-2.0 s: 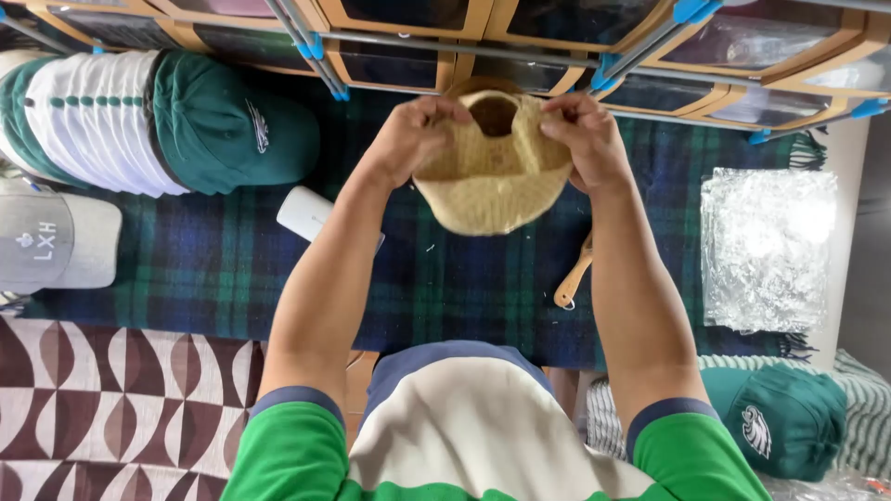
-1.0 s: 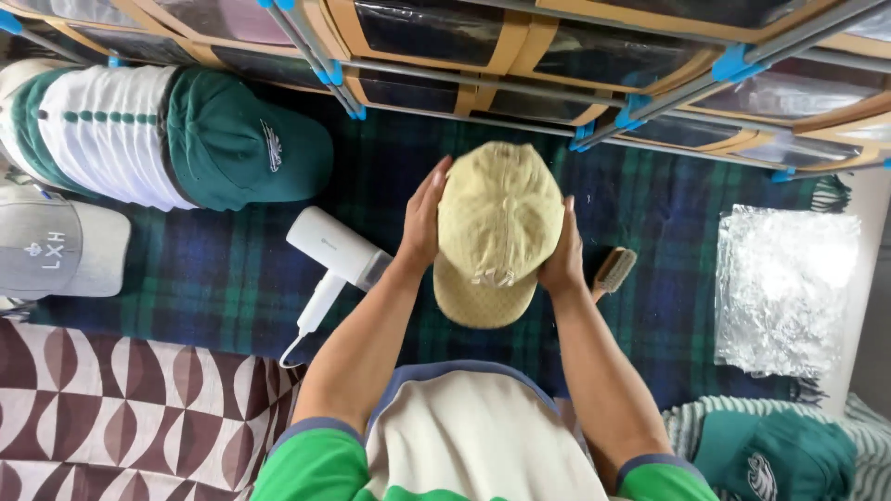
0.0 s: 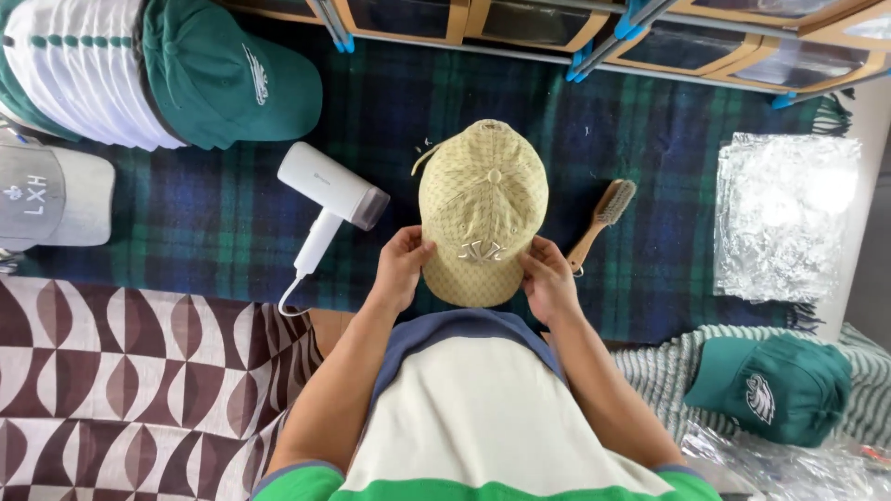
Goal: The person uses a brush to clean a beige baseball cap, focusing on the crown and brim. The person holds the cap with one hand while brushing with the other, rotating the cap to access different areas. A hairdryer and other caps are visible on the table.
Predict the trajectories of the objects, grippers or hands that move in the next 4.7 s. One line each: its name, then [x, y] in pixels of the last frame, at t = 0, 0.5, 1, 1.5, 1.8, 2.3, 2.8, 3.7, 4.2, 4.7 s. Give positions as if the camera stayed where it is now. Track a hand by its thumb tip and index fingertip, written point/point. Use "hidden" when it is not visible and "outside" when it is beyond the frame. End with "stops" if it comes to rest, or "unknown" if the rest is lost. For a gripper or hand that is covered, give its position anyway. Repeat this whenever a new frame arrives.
wooden cleaning brush: [600, 223] [600, 223] [600, 223] [600, 223] [600, 223] [600, 223] [600, 223] [600, 223] [602, 229] [585, 246]
left hand: [439, 243]/[435, 229] [457, 123]/[463, 127] [457, 136]/[474, 140] [465, 134]/[471, 140] [445, 134]/[451, 114] [460, 138]/[474, 138] [418, 197]/[413, 167] [413, 235]/[387, 210] [429, 243]/[409, 217] [427, 240]/[402, 214]
right hand: [523, 255]/[528, 240] [522, 133]/[513, 133] [509, 135]/[498, 146] [507, 132]/[502, 141] [536, 131]/[535, 110] [527, 145]/[503, 141] [558, 179]/[546, 164] [544, 234]/[559, 206] [568, 248]/[595, 250] [576, 265]/[592, 238]

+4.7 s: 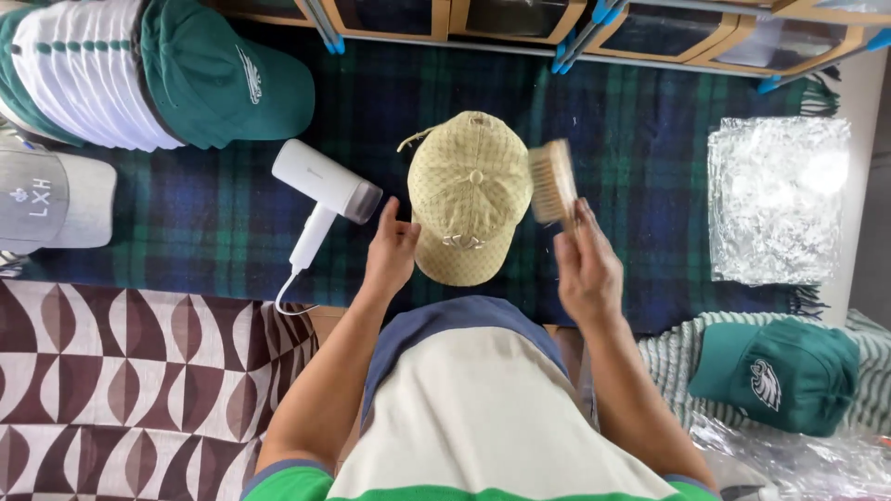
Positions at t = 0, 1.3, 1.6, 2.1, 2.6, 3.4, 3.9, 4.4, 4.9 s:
wooden cleaning brush: [558, 198] [527, 102] [525, 125] [534, 129] [493, 159] [538, 191] [532, 192] [484, 148] [521, 117]
left hand: [416, 223]/[392, 200] [465, 108]/[466, 111] [445, 114]/[455, 113] [412, 218]/[414, 220] [413, 151]/[414, 140] [459, 102]/[463, 112] [457, 105]/[460, 110] [455, 104]/[455, 117] [444, 107]/[441, 105]
right hand: [561, 234]/[575, 206] [524, 122]/[529, 140] [537, 161]/[541, 137] [553, 159]/[554, 136] [512, 185]/[512, 175] [539, 221]/[543, 204] [541, 231]/[552, 200] [505, 181]/[503, 156] [543, 142]/[541, 138]

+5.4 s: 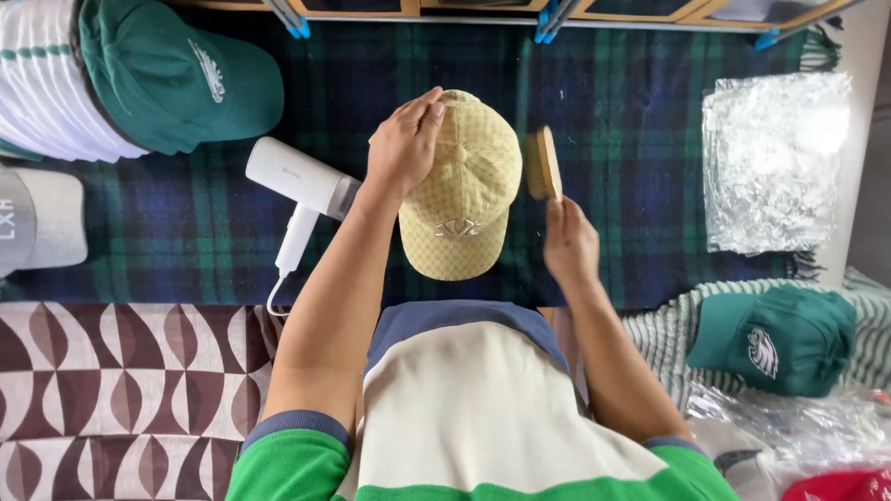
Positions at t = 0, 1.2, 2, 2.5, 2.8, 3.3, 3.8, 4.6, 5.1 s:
wooden cleaning brush: [550, 178] [497, 238] [545, 199] [519, 171] [550, 181] [502, 175] [513, 126] [489, 93] [544, 123]
left hand: [444, 105]/[445, 90] [440, 106]/[444, 96] [403, 217]/[409, 210] [409, 223]/[416, 232] [410, 170]/[404, 145] [451, 90]/[453, 102] [442, 101]/[445, 107] [431, 105]/[445, 108] [444, 95]/[446, 95]
right hand: [552, 205]/[552, 195] [513, 258]/[525, 253] [547, 225]/[539, 229] [527, 200]/[525, 202] [556, 202]/[540, 213] [513, 209]/[522, 205] [526, 161]/[535, 175] [512, 111]/[526, 137] [558, 149]/[552, 173]

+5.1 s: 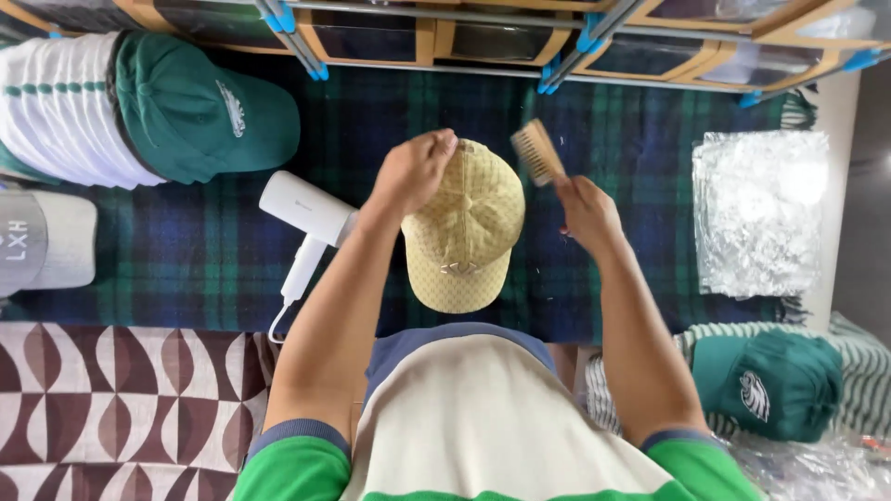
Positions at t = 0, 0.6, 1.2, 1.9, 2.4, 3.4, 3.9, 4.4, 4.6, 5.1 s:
wooden cleaning brush: [544, 164] [541, 238] [537, 201] [518, 296] [511, 238] [537, 225] [538, 188] [547, 220] [506, 159] [539, 215]
left hand: [451, 136]/[452, 135] [451, 138]/[449, 136] [448, 141]/[458, 156] [451, 137]/[454, 142] [450, 137]/[452, 144] [445, 154]/[446, 144] [448, 139]/[447, 142] [454, 135]/[450, 144] [456, 137]/[451, 150] [453, 138]/[453, 152]
right hand: [558, 189]/[551, 211] [547, 242]/[530, 258] [536, 238]/[535, 238] [525, 303]/[535, 302] [520, 269]/[523, 273] [533, 254]/[530, 248] [543, 212]/[545, 194] [546, 253]/[552, 229] [521, 197]/[521, 183] [551, 228]/[549, 214]

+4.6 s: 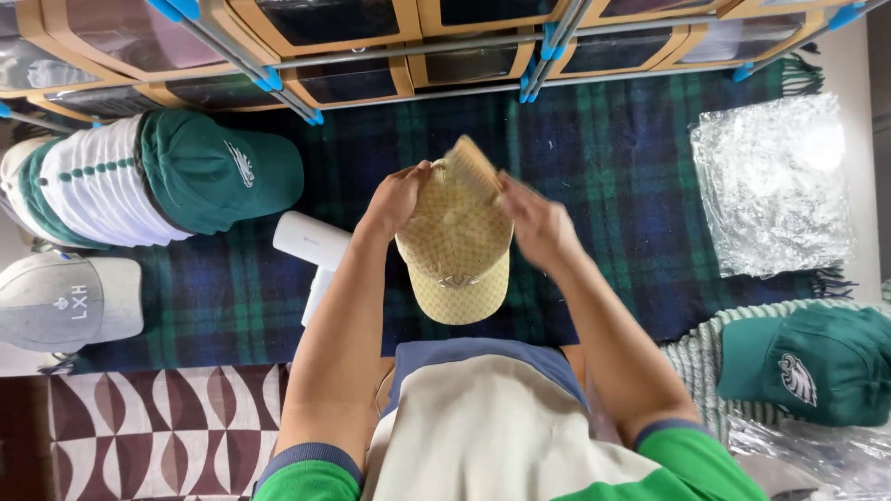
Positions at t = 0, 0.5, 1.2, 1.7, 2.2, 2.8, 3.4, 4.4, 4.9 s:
wooden cleaning brush: [484, 175] [528, 224] [564, 237] [407, 179] [453, 191] [409, 158] [428, 212] [429, 171] [383, 250]
left hand: [431, 162]/[434, 174] [428, 164]/[435, 176] [422, 163]/[427, 174] [417, 218]/[421, 220] [431, 186]/[422, 188] [416, 148]/[402, 160] [403, 221]/[395, 232] [408, 188]/[392, 199] [372, 262]/[392, 280]
right hand: [504, 210]/[503, 196] [541, 235]/[539, 222] [561, 266]/[566, 259] [440, 253]/[441, 232] [454, 250]/[450, 234] [455, 247]/[452, 233] [476, 203]/[471, 183] [487, 182]/[478, 174] [451, 168]/[450, 159]

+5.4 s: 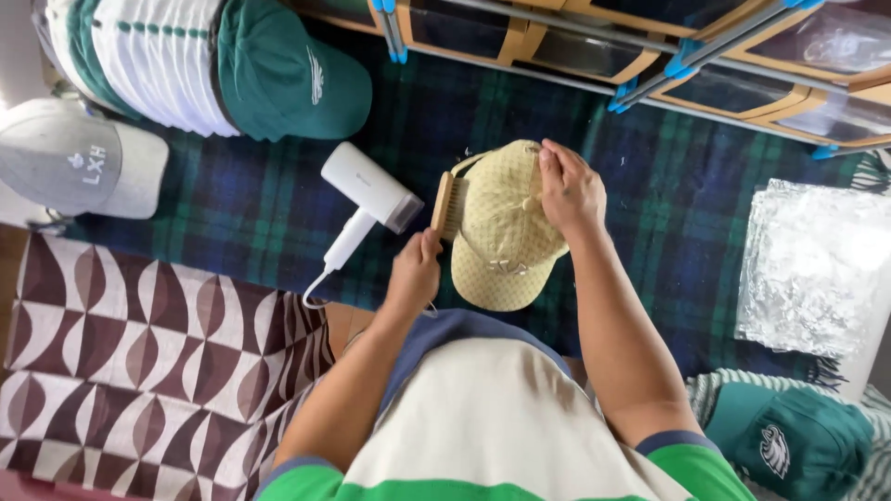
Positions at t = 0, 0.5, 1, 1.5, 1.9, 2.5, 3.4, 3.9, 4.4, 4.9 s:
wooden cleaning brush: [443, 217] [513, 197] [488, 156] [542, 134] [506, 120] [461, 215] [440, 247] [451, 284] [457, 259] [474, 219]
left hand: [431, 233]/[439, 254] [488, 198]/[464, 207] [472, 165]/[453, 179] [520, 130]/[492, 148] [503, 116]/[476, 132] [455, 241]/[455, 252] [437, 278]/[446, 287] [433, 285]/[429, 276] [428, 242]/[436, 241] [458, 245]/[450, 250]
right hand: [547, 153]/[546, 144] [562, 157]/[556, 159] [572, 162]/[564, 162] [584, 177]/[575, 172] [585, 176]/[575, 175] [551, 164]/[549, 145] stops

